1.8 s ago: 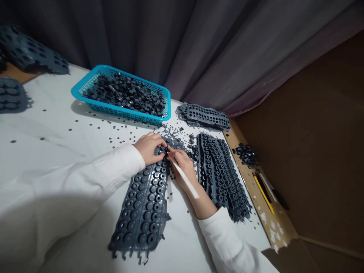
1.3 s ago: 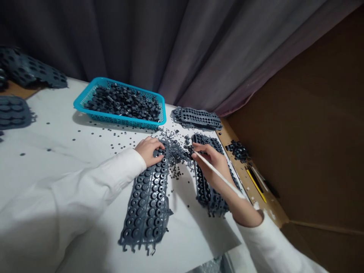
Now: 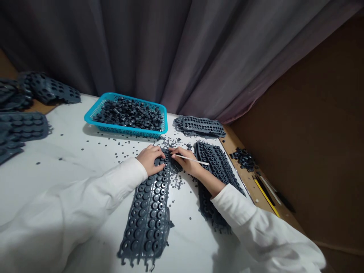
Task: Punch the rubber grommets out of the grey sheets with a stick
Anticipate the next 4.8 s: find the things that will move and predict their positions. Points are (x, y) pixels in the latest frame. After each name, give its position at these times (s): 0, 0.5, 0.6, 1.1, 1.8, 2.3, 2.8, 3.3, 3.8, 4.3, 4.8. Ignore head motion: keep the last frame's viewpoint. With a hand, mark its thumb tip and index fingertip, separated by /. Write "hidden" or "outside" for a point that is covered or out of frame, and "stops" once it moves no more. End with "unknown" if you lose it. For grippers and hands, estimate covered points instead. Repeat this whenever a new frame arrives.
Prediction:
white stick: (191, 159) (188, 162) (187, 161) (190, 156) (194, 150) (190, 152) (185, 162) (191, 157) (185, 171) (189, 164) (186, 177)
left hand: (163, 164)/(164, 159) (163, 164)/(164, 160) (163, 164)/(164, 160) (163, 164)/(164, 160) (163, 164)/(164, 160) (159, 153)/(159, 152) (159, 156)/(160, 151) stops
right hand: (172, 156)/(171, 157) (172, 152)/(168, 151) (172, 151)/(168, 150) (174, 149)/(173, 151) (181, 145)/(181, 148) (170, 152)/(171, 153) (167, 155)/(166, 156) (171, 153)/(170, 154) (167, 160)/(165, 161) (170, 162)/(168, 162) (167, 164)/(164, 165)

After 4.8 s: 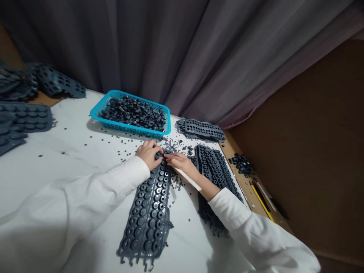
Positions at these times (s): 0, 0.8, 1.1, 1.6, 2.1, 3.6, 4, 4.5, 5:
white stick: (187, 178) (190, 175) (193, 174) (192, 178) (196, 176) (194, 189) (193, 189) (193, 201) (195, 198)
grey rubber grommet sheet: (150, 203) (150, 203) (150, 203) (150, 203) (152, 201) (153, 195) stops
right hand: (169, 164)/(165, 165) (170, 169)/(168, 170) (174, 160)/(171, 161) (171, 174)/(169, 174) (175, 165)/(171, 165) (171, 184)/(168, 185) (170, 183)/(167, 184) (172, 178)/(168, 178) (170, 190)/(167, 189)

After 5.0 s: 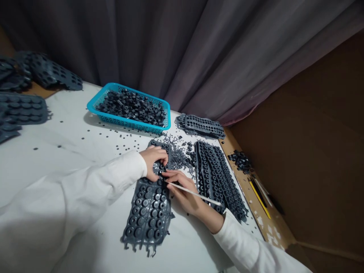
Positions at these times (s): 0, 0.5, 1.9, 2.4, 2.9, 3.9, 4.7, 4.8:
white stick: (194, 193) (190, 212) (187, 225) (200, 210) (195, 220) (198, 226) (196, 238) (194, 244)
left hand: (157, 176)/(163, 166) (155, 178)/(163, 166) (157, 180)/(163, 166) (162, 175)/(163, 168) (143, 219)/(152, 199) (145, 221)/(154, 199) (144, 219)/(154, 199) (144, 218)/(154, 199)
right hand: (169, 185)/(166, 184) (168, 184)/(163, 181) (169, 188)/(162, 179) (173, 198)/(170, 198) (168, 201)/(165, 199) (168, 209)/(165, 209) (167, 209)/(162, 209) (166, 209)/(161, 209)

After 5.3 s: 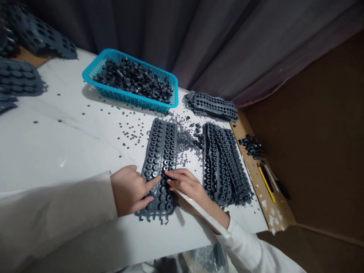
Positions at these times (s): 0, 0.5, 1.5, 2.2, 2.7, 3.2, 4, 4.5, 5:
white stick: (202, 213) (210, 206) (208, 216) (214, 223) (209, 252) (210, 239) (212, 243) (211, 248) (207, 249)
right hand: (171, 187)/(167, 187) (177, 190)/(173, 188) (174, 203)/(171, 200) (178, 200)/(175, 197) (172, 208)/(166, 209) (172, 217)/(169, 214) (172, 223)/(169, 221) (170, 223)/(167, 221) (181, 201)/(176, 199)

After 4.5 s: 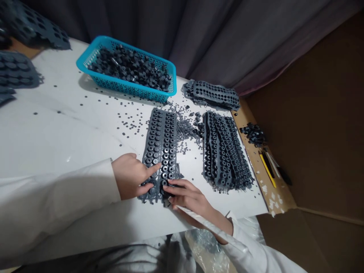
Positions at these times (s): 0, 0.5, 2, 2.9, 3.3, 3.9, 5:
white stick: (210, 226) (207, 227) (205, 251) (198, 224) (197, 224) (200, 222) (197, 219)
left hand: (148, 181)/(160, 164) (147, 181)/(158, 164) (146, 212)/(158, 195) (138, 214)/(149, 201) stops
right hand: (171, 205)/(169, 203) (181, 186)/(177, 184) (177, 197)/(170, 193) (163, 207)/(156, 206) (162, 206)/(157, 205) (168, 192)/(161, 190) (160, 197)/(157, 195)

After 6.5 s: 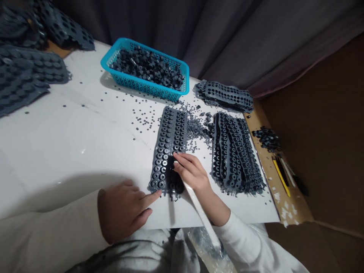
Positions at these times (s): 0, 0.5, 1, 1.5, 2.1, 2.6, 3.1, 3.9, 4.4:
white stick: (200, 210) (200, 198) (267, 212) (247, 143) (204, 184) (205, 176) (200, 189) (201, 178) (199, 186)
right hand: (177, 170)/(171, 168) (170, 175)/(166, 173) (214, 172)/(211, 169) (211, 137)/(209, 140) (173, 170)/(170, 169) (176, 164)/(172, 164) (172, 167)/(169, 169) (172, 160)/(170, 161) (172, 160)/(170, 160)

